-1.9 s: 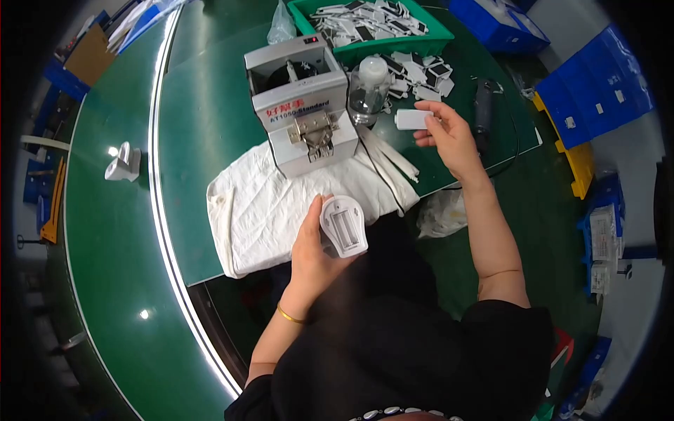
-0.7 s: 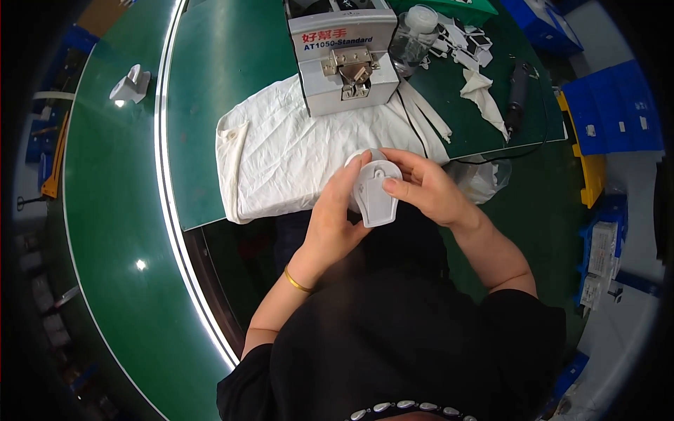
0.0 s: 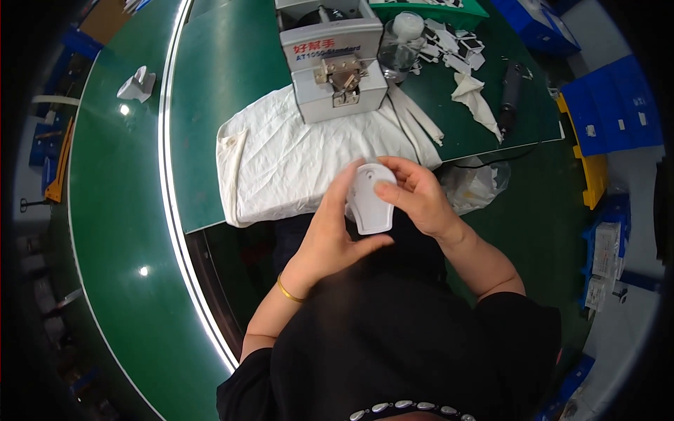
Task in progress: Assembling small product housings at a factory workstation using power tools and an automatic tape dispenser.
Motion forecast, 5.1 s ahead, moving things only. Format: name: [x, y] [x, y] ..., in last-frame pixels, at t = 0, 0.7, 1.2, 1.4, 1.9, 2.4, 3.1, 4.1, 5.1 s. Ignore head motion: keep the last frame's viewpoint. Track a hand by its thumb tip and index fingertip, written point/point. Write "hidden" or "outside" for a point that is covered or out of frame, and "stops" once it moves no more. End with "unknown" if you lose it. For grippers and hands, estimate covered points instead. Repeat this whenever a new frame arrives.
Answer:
white plastic housing: [372, 197] [357, 176] [357, 177] [358, 177] [358, 176] [360, 176] [361, 177] [351, 178] [358, 177]
white battery cover: [374, 205] [361, 185] [362, 186] [362, 186] [363, 184] [365, 185] [366, 185] [356, 187] [362, 185]
dark electric screwdriver: [510, 97] [516, 94] outside outside [435, 32] [424, 75] [404, 61] [506, 92] [499, 84]
small white wiping cloth: [476, 102] [476, 102] [476, 102] [476, 102] [476, 102] [476, 102] [476, 102] [476, 102] [374, 155]
left hand: [386, 228]/[345, 157] [369, 210]/[368, 168] [371, 211]/[368, 166] [370, 213]/[367, 166] [370, 212]/[368, 168] [372, 209]/[371, 167] [373, 210]/[371, 166] [366, 211]/[363, 169] [370, 209]/[370, 168]
right hand: [379, 188]/[371, 162] [519, 81]/[502, 68] [369, 23]/outside [319, 25]/outside [355, 49]/outside [337, 112]/[353, 35] [326, 105]/[340, 41] [498, 70]/[502, 76] [366, 143]/[358, 136]

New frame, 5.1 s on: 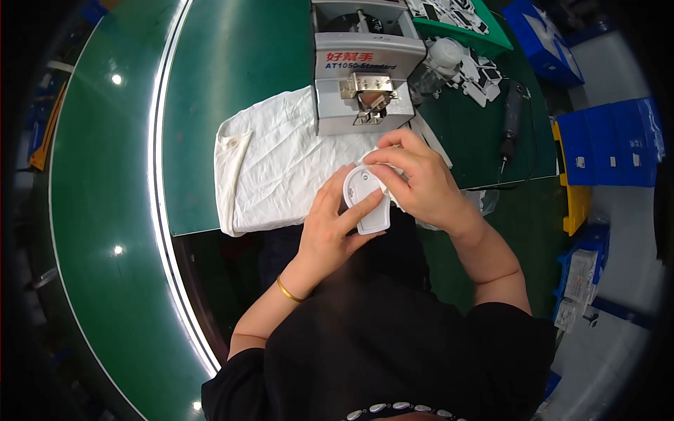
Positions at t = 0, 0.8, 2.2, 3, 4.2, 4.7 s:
white plastic housing: [366, 199] [357, 196] [366, 197] [344, 180] [125, 102] [125, 102]
white battery cover: [370, 207] [375, 210] [369, 204] [314, 171] hidden hidden
small white wiping cloth: [392, 184] [407, 196] [396, 199] [469, 126] stops
left hand: [372, 230]/[382, 193] [371, 234]/[384, 194] [376, 227]/[337, 160] [337, 193]/[291, 148] [134, 174]/[120, 184] [204, 420]/outside
right hand: [382, 167]/[376, 159] [371, 171]/[365, 166] [394, 200]/[389, 194] [359, 222]/[364, 174] [312, 165]/[309, 133] [309, 152]/[300, 124]

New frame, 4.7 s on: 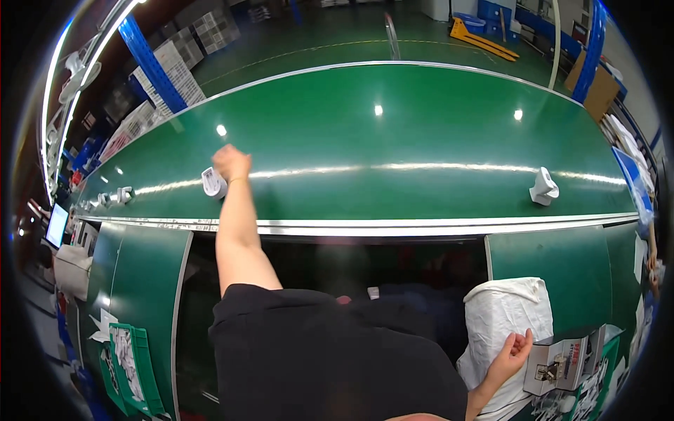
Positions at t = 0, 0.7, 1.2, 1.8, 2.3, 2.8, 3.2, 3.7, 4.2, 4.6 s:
white plastic housing: [214, 183] [507, 279] [504, 369] [493, 379] [496, 377] [491, 378] [490, 379] [488, 379] [476, 383] [481, 384]
white battery cover: hidden hidden hidden hidden hidden outside [502, 388] [493, 383] [477, 387] [480, 389]
left hand: [250, 157]/[230, 149] [468, 258]/[516, 245] [479, 374]/[539, 348] [467, 383]/[519, 362] [467, 383]/[521, 364] [469, 385]/[522, 366] [470, 387]/[521, 366] [469, 386]/[521, 366] [466, 389]/[519, 366] [481, 387]/[517, 363]
right hand: [511, 337]/[528, 329] [483, 328]/[521, 312] [476, 370]/[509, 385] [504, 416]/[510, 418] [540, 414]/[542, 418] outside [505, 394]/[516, 385] [498, 386]/[508, 379] [488, 386]/[504, 379] [488, 388]/[505, 381]

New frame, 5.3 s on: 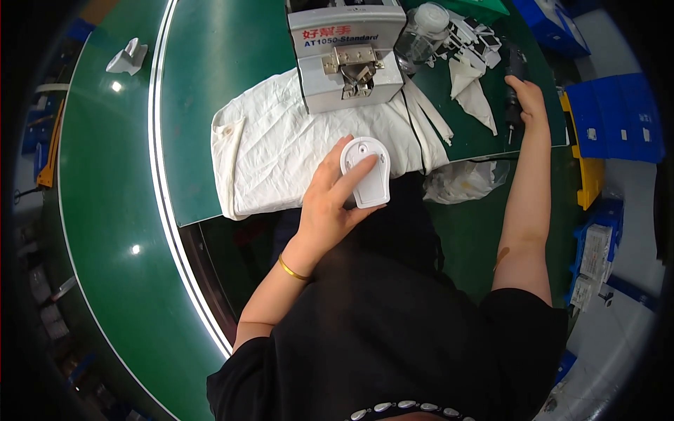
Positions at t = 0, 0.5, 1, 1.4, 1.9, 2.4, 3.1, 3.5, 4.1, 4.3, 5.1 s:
dark electric screwdriver: [514, 93] outside outside [511, 102] [493, 117] [475, 107] [538, 81] [516, 95] stops
small white wiping cloth: [471, 94] [471, 94] [471, 94] [471, 94] [471, 94] [471, 94] [471, 94] [471, 94] [465, 88] [428, 182] [398, 197]
left hand: [376, 203]/[373, 157] [375, 202]/[382, 163] [375, 201]/[383, 164] [374, 203]/[382, 163] [375, 206]/[383, 164] [377, 205]/[383, 164] [374, 200]/[374, 156] [374, 199]/[338, 139] stops
right hand: [507, 77]/[512, 80] [432, 7]/outside outside [401, 104]/[428, 24] [388, 122]/[417, 58] [380, 115]/[402, 57] [519, 62]/[526, 66] [511, 74]/[514, 74] [468, 81]/[472, 75] [440, 166]/[429, 155] [398, 189]/[391, 185]

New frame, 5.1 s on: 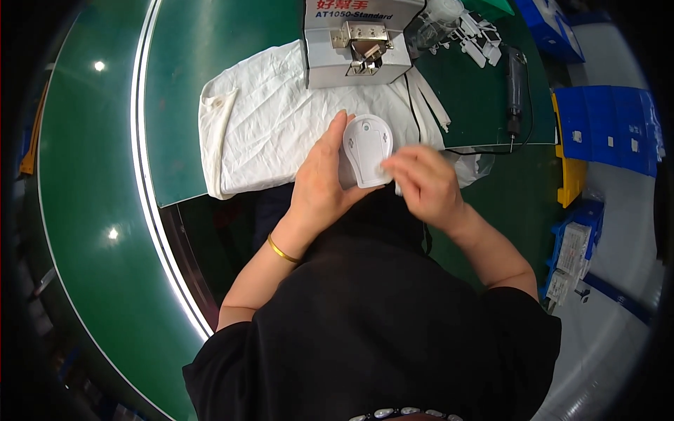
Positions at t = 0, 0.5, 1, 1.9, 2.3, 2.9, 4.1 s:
small white wiping cloth: [398, 177] [409, 175] [407, 187] [384, 115] [379, 113] [397, 187] [463, 73]
left hand: [371, 180]/[339, 111] [369, 180]/[340, 112] [371, 180]/[345, 114] [373, 180]/[335, 109] [373, 181]/[327, 106] stops
right hand: [394, 171]/[389, 165] [406, 171]/[404, 165] [393, 173]/[392, 166] [369, 114]/[368, 109] [365, 120]/[363, 112] [380, 185]/[377, 178] [453, 69]/[468, 48]

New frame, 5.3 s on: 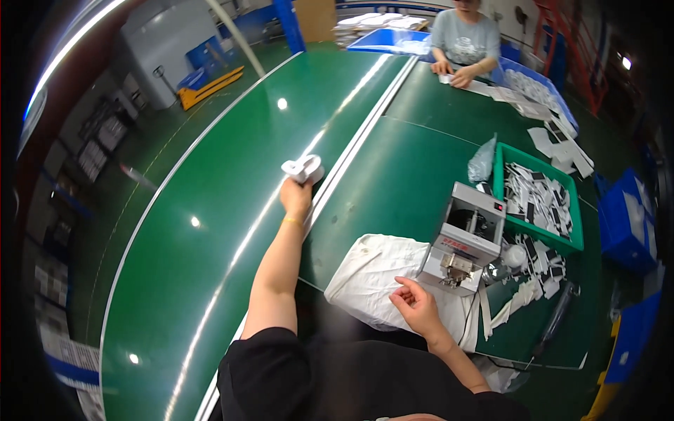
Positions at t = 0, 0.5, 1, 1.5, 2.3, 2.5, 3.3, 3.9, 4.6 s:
white plastic housing: [303, 169] [317, 147] stops
white plastic housing: hidden outside outside outside [179, 334] [300, 364] [427, 337] [425, 332] [427, 331]
white battery cover: hidden hidden hidden hidden hidden hidden hidden [483, 312] [430, 337]
left hand: [303, 182]/[292, 183] [207, 281]/[191, 281] [173, 408]/[171, 418] outside [174, 341]/[165, 328] [275, 346]/[276, 309] [415, 353]/[429, 302] stops
right hand: [388, 300]/[392, 282] [402, 286]/[401, 273] [406, 271]/[406, 260] [342, 279]/[339, 268] [307, 335]/[308, 319] [320, 366]/[324, 323] [535, 255]/[541, 251] [495, 316]/[498, 302] [439, 330]/[439, 321]

